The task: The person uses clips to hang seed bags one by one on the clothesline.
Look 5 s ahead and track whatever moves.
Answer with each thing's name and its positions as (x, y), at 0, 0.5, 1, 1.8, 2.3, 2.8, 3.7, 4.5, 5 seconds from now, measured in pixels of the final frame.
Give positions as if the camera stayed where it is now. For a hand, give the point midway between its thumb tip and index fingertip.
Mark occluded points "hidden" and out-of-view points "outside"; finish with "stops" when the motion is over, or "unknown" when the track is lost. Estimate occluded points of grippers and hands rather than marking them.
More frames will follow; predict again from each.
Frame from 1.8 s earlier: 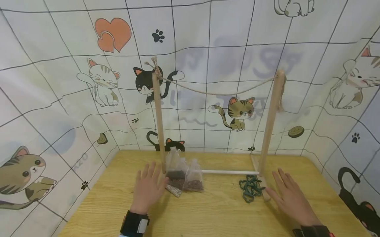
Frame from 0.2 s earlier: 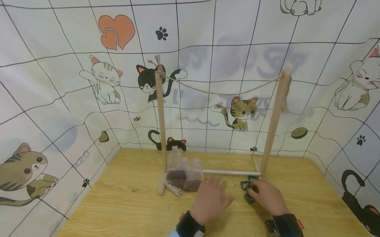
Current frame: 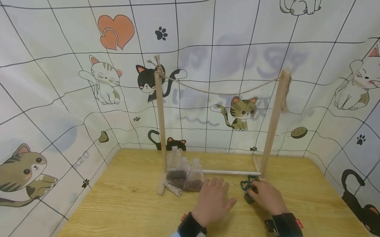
clear bag of reddish seeds: (194, 178) (194, 178) (194, 178) (194, 178) (194, 178) (194, 178) hidden (201, 181) (200, 183)
green plastic clip: hidden (252, 187) (244, 185) (229, 182) (227, 183) (228, 184) (234, 184) stops
left hand: (234, 193) (233, 193) (231, 187) (235, 186) (233, 184) (234, 187) (210, 166) (201, 170) (202, 170)
right hand: (251, 190) (252, 192) (248, 181) (236, 179) (235, 180) (235, 183) (241, 183) stops

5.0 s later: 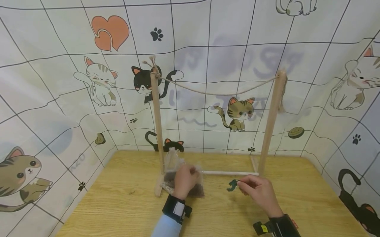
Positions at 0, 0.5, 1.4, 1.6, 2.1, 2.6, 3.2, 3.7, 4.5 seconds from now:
clear bag of reddish seeds: (198, 185) (199, 184) (221, 171) (227, 162) (238, 138) (250, 123) (257, 114) (259, 112) (253, 116)
green plastic clip: (232, 186) (233, 185) (253, 156) (259, 142) (273, 108) (276, 79) (269, 85) (267, 85) (261, 92)
left hand: (200, 172) (203, 175) (227, 159) (232, 150) (242, 123) (254, 106) (260, 96) (263, 93) (244, 105)
right hand: (240, 184) (241, 184) (265, 159) (272, 143) (286, 105) (288, 72) (280, 77) (274, 79) (279, 96)

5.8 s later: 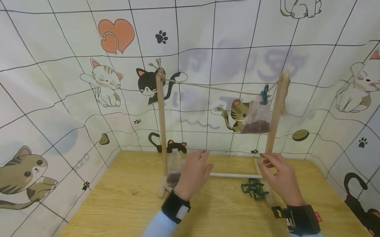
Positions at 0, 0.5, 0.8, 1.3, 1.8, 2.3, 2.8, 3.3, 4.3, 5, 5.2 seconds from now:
clear bag of black seeds: (175, 169) (175, 169) (175, 169) (175, 169) (175, 169) (175, 169) (175, 169) (175, 169) (175, 169) (175, 169) (183, 160)
green plastic clip: hidden hidden hidden (252, 187) (251, 188) (244, 182) (230, 182) (228, 180) (232, 185) stops
left hand: (213, 157) (212, 172) (214, 176) (234, 188) (242, 197) (235, 188) (228, 180) (227, 180) (220, 174) (180, 156) (180, 156)
right hand: (262, 161) (258, 175) (255, 180) (254, 188) (254, 192) (250, 187) (238, 184) (239, 181) (241, 184) stops

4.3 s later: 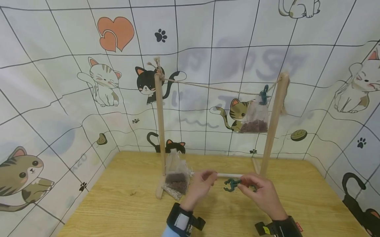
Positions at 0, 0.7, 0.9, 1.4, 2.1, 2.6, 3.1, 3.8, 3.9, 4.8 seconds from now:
clear bag of black seeds: (175, 169) (175, 169) (182, 164) (181, 168) (185, 172) (200, 175) (214, 164) (228, 134) (230, 131) (234, 121)
green plastic clip: (231, 185) (232, 186) (232, 186) (232, 185) (235, 182) (246, 167) (254, 147) (255, 98) (254, 94) (244, 94)
left hand: (219, 174) (178, 156) (178, 156) (179, 160) (185, 159) (203, 158) (219, 145) (231, 113) (232, 110) (239, 99)
right hand: (240, 184) (242, 184) (242, 184) (242, 184) (246, 182) (260, 170) (269, 147) (269, 97) (268, 93) (253, 89)

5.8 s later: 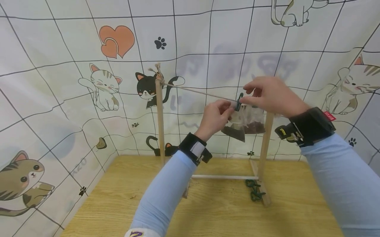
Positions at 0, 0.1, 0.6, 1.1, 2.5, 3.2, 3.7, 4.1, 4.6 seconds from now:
green plastic clip: (257, 196) (257, 196) (257, 196) (257, 196) (257, 196) (257, 196) (255, 194) (251, 189) (226, 182)
left hand: (236, 106) (236, 107) (220, 110) (205, 131) (205, 171) (231, 188) (230, 188) (226, 186) (224, 183)
right hand: (245, 95) (248, 92) (272, 100) (268, 134) (255, 174) (265, 190) (266, 195) (261, 193) (237, 186)

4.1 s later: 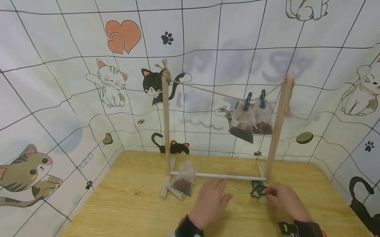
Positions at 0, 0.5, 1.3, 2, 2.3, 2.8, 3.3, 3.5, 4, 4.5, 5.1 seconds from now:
clear bag of brown seeds: (185, 180) (185, 180) (185, 180) (185, 180) (185, 180) (185, 180) (188, 180) (187, 180) (188, 182) (187, 178) (201, 142)
green plastic clip: (258, 192) (232, 185) (229, 186) (231, 190) (231, 190) (230, 191) (230, 191) (230, 191) (231, 190) (237, 171) (243, 116)
left hand: (232, 187) (229, 184) (228, 185) (229, 187) (209, 173) (190, 167) (188, 169) (188, 170) (190, 174) (203, 167) (214, 129)
right hand: (268, 195) (243, 188) (238, 184) (240, 187) (241, 189) (241, 190) (241, 190) (240, 190) (241, 189) (251, 173) (260, 116)

